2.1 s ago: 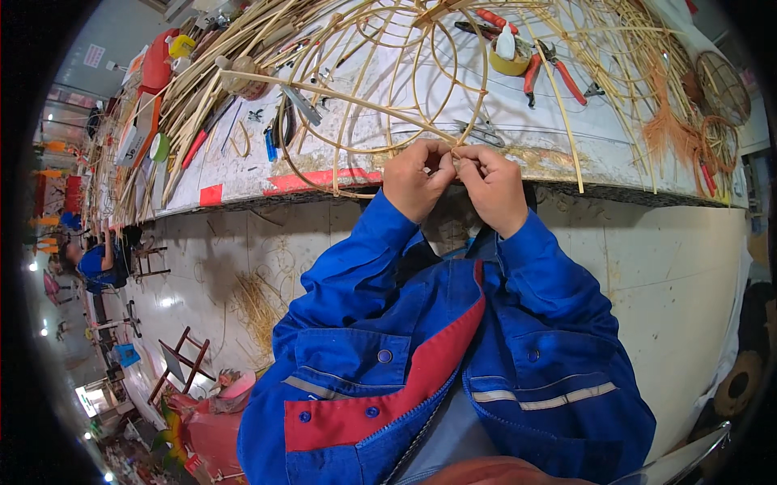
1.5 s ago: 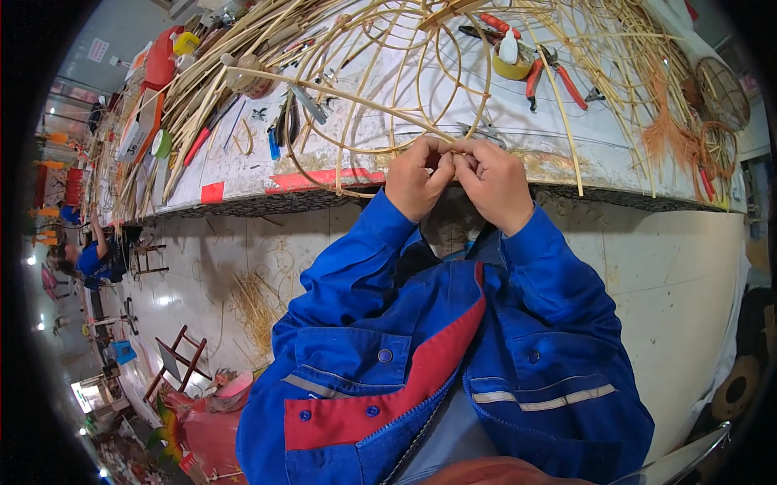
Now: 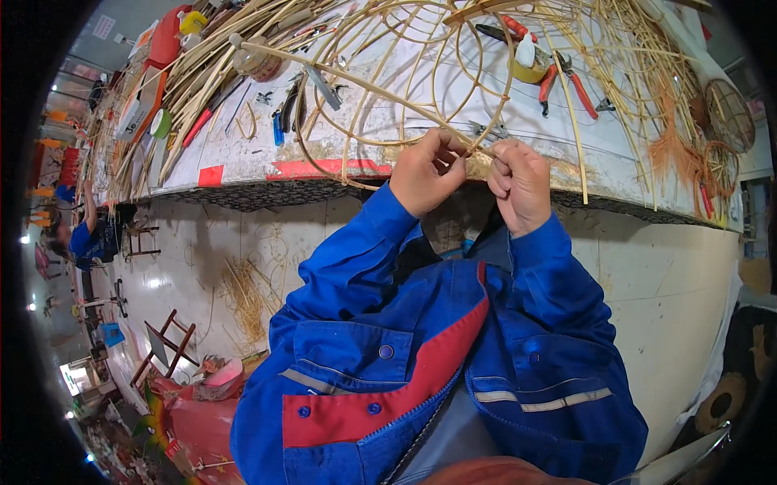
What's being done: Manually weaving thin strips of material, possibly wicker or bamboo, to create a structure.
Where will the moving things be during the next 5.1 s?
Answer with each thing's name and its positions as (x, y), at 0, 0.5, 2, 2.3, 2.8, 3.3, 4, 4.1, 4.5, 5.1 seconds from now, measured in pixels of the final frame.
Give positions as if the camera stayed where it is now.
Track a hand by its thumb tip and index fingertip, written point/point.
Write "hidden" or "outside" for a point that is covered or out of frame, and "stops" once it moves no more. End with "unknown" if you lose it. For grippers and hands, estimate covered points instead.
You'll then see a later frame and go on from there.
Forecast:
woven bamboo hoop frame: (410, 68) (417, 55) (418, 54) (421, 52) stops
thin binding string: (484, 153) hidden (469, 152) (466, 154) (458, 171) (450, 164) (456, 158) (455, 157) (467, 147) (466, 151)
left hand: (463, 161)/(455, 147) (473, 160)/(466, 151) (471, 152)/(464, 144) (463, 159)/(464, 147) (454, 143)/(453, 139) (451, 143)/(453, 148) (450, 147)/(455, 144) (450, 148)/(453, 147) (457, 148)/(457, 141) (457, 152)/(457, 144)
right hand: (496, 146)/(493, 150) (494, 152)/(490, 151) (478, 161)/(471, 162) (472, 166)/(465, 163) (473, 169)/(465, 168) (463, 157)/(453, 154) (464, 154)/(462, 158) (460, 151)/(458, 156) (466, 157)/(461, 158) (468, 157)/(467, 154)

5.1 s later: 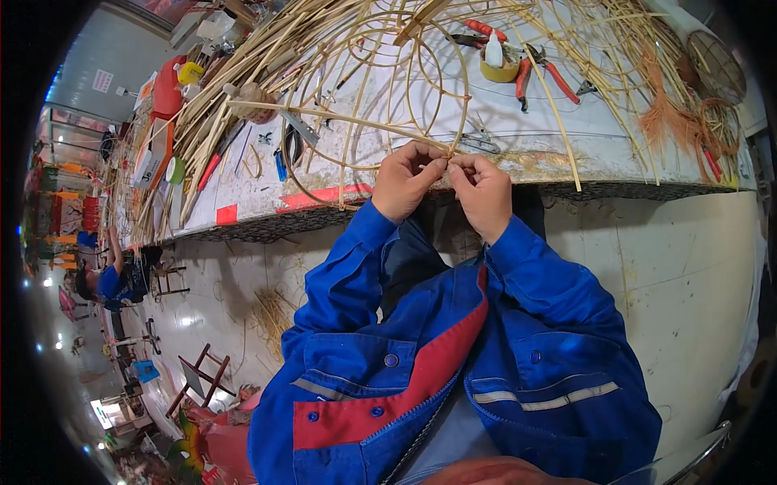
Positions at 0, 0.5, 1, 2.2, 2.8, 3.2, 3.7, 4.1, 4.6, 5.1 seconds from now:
thin binding string: (449, 160) (449, 156) (461, 168) (468, 159) (453, 149) (450, 146) (451, 150) (455, 158) (461, 152) (479, 150)
left hand: (440, 163)/(440, 156) (444, 165)/(443, 156) (442, 168)/(440, 161) (439, 150)/(438, 141) (441, 149)/(440, 142) (442, 150)/(441, 144) (440, 149)/(442, 143) (445, 154)/(445, 145) (437, 139)/(435, 136) (447, 133)/(445, 134)
right hand: (451, 166)/(451, 163) (453, 163)/(450, 161) (470, 177)/(469, 177) (472, 169)/(473, 157) (463, 157)/(464, 151) (453, 151)/(450, 155) (453, 157)/(453, 159) (458, 161)/(459, 163) (472, 153)/(470, 153) (488, 152)/(486, 158)

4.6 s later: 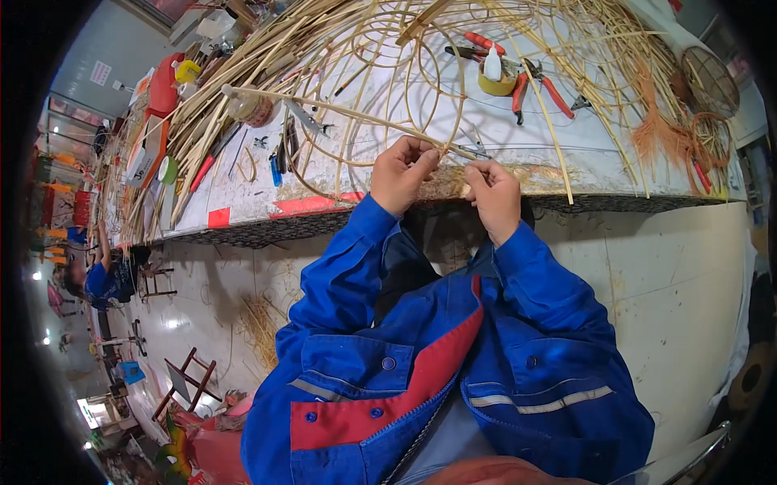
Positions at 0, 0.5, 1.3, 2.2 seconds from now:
thin binding string: (456, 166) (473, 164) (444, 146) (476, 153)
left hand: (433, 152)/(432, 149) (444, 146)/(441, 147) (431, 143)/(427, 148) (430, 241)/(426, 236)
right hand: (468, 168)/(466, 167) (482, 166)/(481, 172) (447, 143)/(453, 147) (496, 156)/(504, 166)

